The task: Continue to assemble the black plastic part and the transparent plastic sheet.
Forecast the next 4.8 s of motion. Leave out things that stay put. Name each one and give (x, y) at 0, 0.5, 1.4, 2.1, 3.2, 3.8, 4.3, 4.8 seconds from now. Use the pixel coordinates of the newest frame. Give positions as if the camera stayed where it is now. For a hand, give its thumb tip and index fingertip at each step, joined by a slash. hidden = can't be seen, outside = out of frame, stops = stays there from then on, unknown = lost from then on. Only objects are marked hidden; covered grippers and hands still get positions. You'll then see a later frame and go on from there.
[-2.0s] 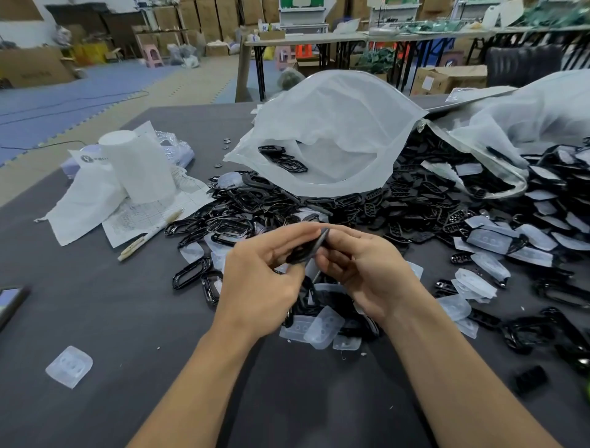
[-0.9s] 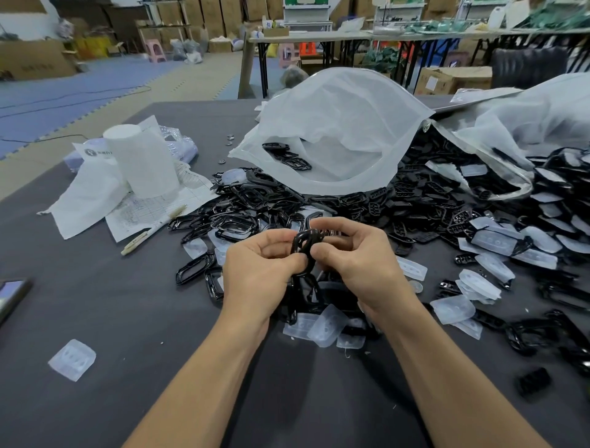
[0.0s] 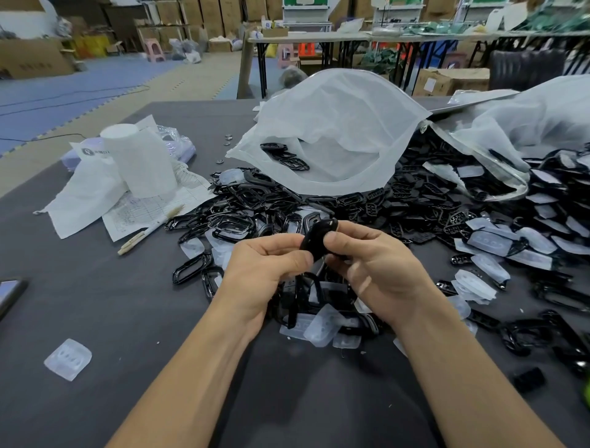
black plastic key fob shell: (318, 238) (314, 249) (246, 229) (269, 231) (275, 234) (281, 236) (288, 239) (300, 238)
transparent plastic sheet: hidden hidden (281, 244) (309, 230) (305, 239) (332, 217) (298, 247) (307, 242)
left hand: (316, 260)/(317, 241) (305, 255)/(315, 239) (247, 229)/(242, 222) (272, 233)/(270, 225) (278, 235)/(279, 228) (282, 237)/(281, 228) (303, 242)/(298, 231) (311, 239)/(309, 230)
right hand: (325, 242)/(316, 231) (319, 247)/(319, 237) (286, 242)/(280, 243) (301, 237)/(306, 234) (309, 237)/(302, 226) (334, 221)/(334, 205) (304, 237)/(310, 226) (313, 230)/(323, 202)

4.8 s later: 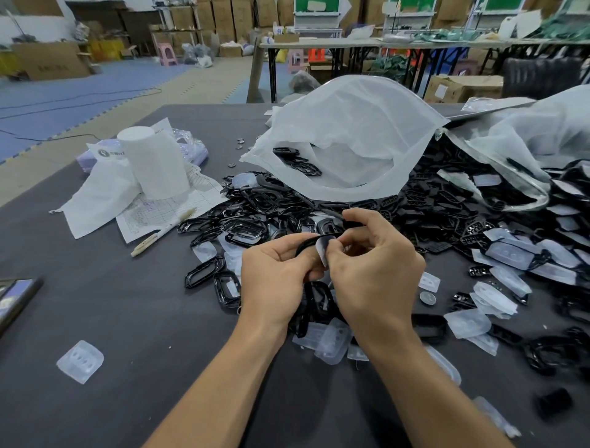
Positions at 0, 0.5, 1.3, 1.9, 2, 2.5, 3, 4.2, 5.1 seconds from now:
black plastic key fob shell: (315, 246) (323, 250) (316, 257) (312, 258) (311, 258) (312, 251) (320, 244) (321, 250) (322, 252)
transparent plastic sheet: (323, 250) (322, 257) (316, 259) (312, 261) (311, 261) (312, 252) (320, 243) (318, 250) (321, 252)
left hand: (327, 247)/(325, 238) (317, 244)/(322, 240) (316, 248)/(310, 242) (311, 241)/(312, 237) (309, 240)/(312, 235) (305, 243)/(309, 229) (306, 247)/(305, 241) (307, 247)/(313, 238) (307, 244)/(313, 232)
right hand: (329, 238)/(340, 210) (331, 240)/(329, 219) (320, 257)/(317, 247) (316, 249)/(316, 251) (315, 250)/(315, 252) (317, 257)/(307, 249) (320, 260)/(314, 244) (325, 249)/(316, 239) (334, 240)/(318, 241)

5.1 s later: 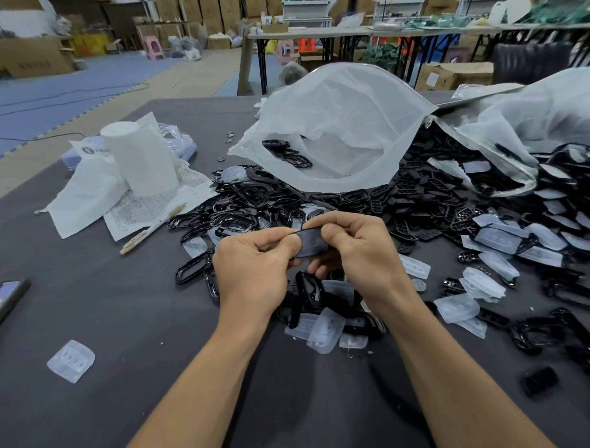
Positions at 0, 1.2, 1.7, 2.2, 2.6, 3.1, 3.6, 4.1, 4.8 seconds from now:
left hand: (297, 235)/(301, 223) (301, 259)/(313, 256) (302, 258)/(314, 254) (301, 253)/(310, 254) (302, 256)/(313, 256) (299, 260)/(311, 261) (299, 258)/(309, 260) (302, 257)/(311, 254) (299, 253)/(313, 247)
right hand: (324, 230)/(307, 232) (325, 250)/(310, 233) (319, 244)/(311, 232) (323, 248)/(312, 237) (316, 240)/(310, 242) (314, 242)/(309, 248) (324, 253)/(310, 238) (340, 256)/(315, 238) (331, 242)/(329, 238)

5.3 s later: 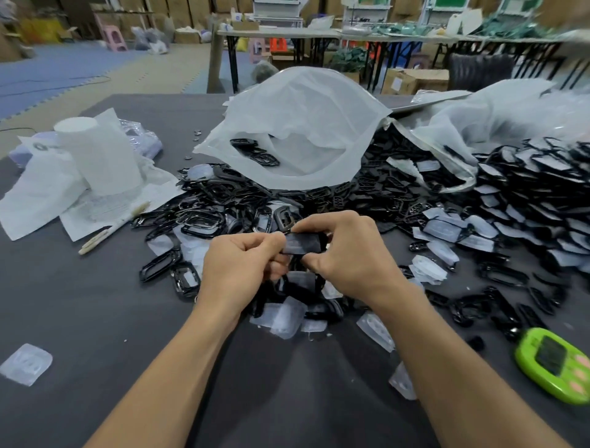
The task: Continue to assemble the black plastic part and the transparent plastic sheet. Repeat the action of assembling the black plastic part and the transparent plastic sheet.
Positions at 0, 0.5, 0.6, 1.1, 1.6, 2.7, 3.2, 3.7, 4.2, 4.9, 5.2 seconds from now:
black plastic oval frame: hidden hidden hidden (278, 279) (282, 265) (269, 233) (279, 234) (280, 231) (275, 236) (277, 242) (276, 224)
black plastic button insert: hidden hidden hidden hidden (292, 226) (286, 236) (286, 221) (291, 218) (286, 222) (278, 249) (287, 227)
left hand: (281, 236)/(288, 244) (279, 249)/(277, 222) (272, 252)/(269, 222) (272, 263)/(284, 261) (279, 260)/(284, 250) (248, 215)/(245, 207) (259, 231)/(257, 209) (271, 240)/(273, 211) (256, 226)/(263, 214) (263, 230)/(268, 220) (257, 227)/(256, 218)
right hand: (308, 258)/(292, 231) (437, 231)/(430, 205) (409, 228)/(398, 211) (373, 224)/(354, 216) (299, 236)/(298, 237) (290, 245)/(284, 234) (293, 236)/(293, 233) (297, 229)/(295, 226) (297, 233)/(294, 229) (288, 260)/(272, 240) (296, 227)/(291, 227)

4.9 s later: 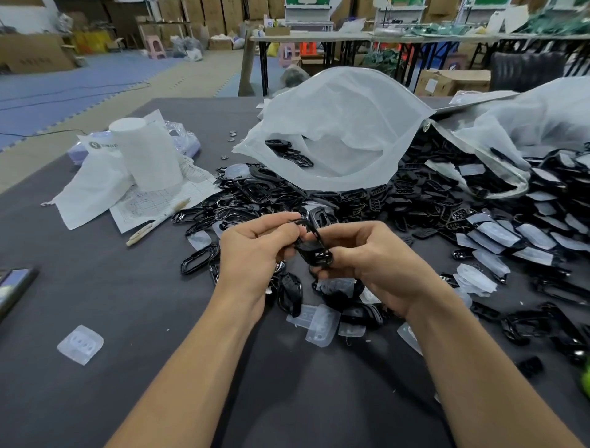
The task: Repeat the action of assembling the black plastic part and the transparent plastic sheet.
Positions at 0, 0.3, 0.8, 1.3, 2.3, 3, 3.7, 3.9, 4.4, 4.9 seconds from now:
black plastic oval frame: (312, 242) (310, 223) (300, 230) (313, 232) (273, 228) (257, 228) (261, 252) (270, 254) (301, 280) (284, 255)
black plastic button insert: (312, 249) (321, 227) (327, 212) (315, 232) (274, 228) (258, 229) (261, 252) (270, 254) (301, 280) (285, 256)
transparent plastic sheet: (323, 325) (323, 325) (323, 325) (323, 325) (323, 325) (323, 325) (309, 303) (303, 299) (321, 238) (316, 241)
left hand: (297, 229)/(304, 219) (291, 226)/(291, 217) (282, 229)/(281, 221) (304, 239)/(308, 223) (268, 227)/(272, 220) (248, 226)/(258, 212) (255, 240)/(264, 223) (264, 243)/(274, 228) (299, 271)/(316, 261) (280, 249)/(286, 236)
right hand: (322, 260)/(307, 240) (330, 227)/(325, 227) (340, 216)/(334, 227) (330, 227)/(324, 243) (359, 218)/(350, 223) (320, 267)/(318, 269) (309, 314)/(311, 300) (309, 297)/(310, 287) (321, 222)/(324, 249) (310, 250)/(314, 243)

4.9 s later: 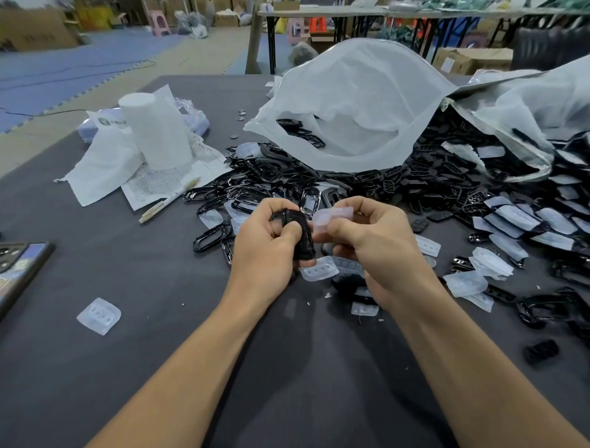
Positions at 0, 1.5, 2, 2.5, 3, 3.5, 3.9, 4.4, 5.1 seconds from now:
black plastic oval frame: (298, 234) (308, 220) (314, 222) (314, 223) (314, 223) (314, 226) (317, 225) (316, 229) (316, 238)
transparent plastic sheet: (332, 219) (309, 219) (314, 219) (316, 222) (315, 222) (314, 225) (317, 224) (315, 229) (316, 238)
left hand: (293, 227)/(301, 214) (304, 240)/(312, 209) (309, 235)/(317, 208) (304, 233)/(322, 211) (303, 227)/(315, 214) (300, 230)/(316, 215) (301, 236)/(320, 225) (305, 233)/(314, 234) (306, 220)/(319, 218)
right hand: (325, 229)/(329, 221) (307, 217)/(332, 229) (314, 223)/(325, 223) (320, 221)/(323, 222) (321, 226)/(323, 222) (322, 222)/(320, 220) (326, 221)/(321, 220) (321, 221)/(317, 219) (321, 229)/(312, 231)

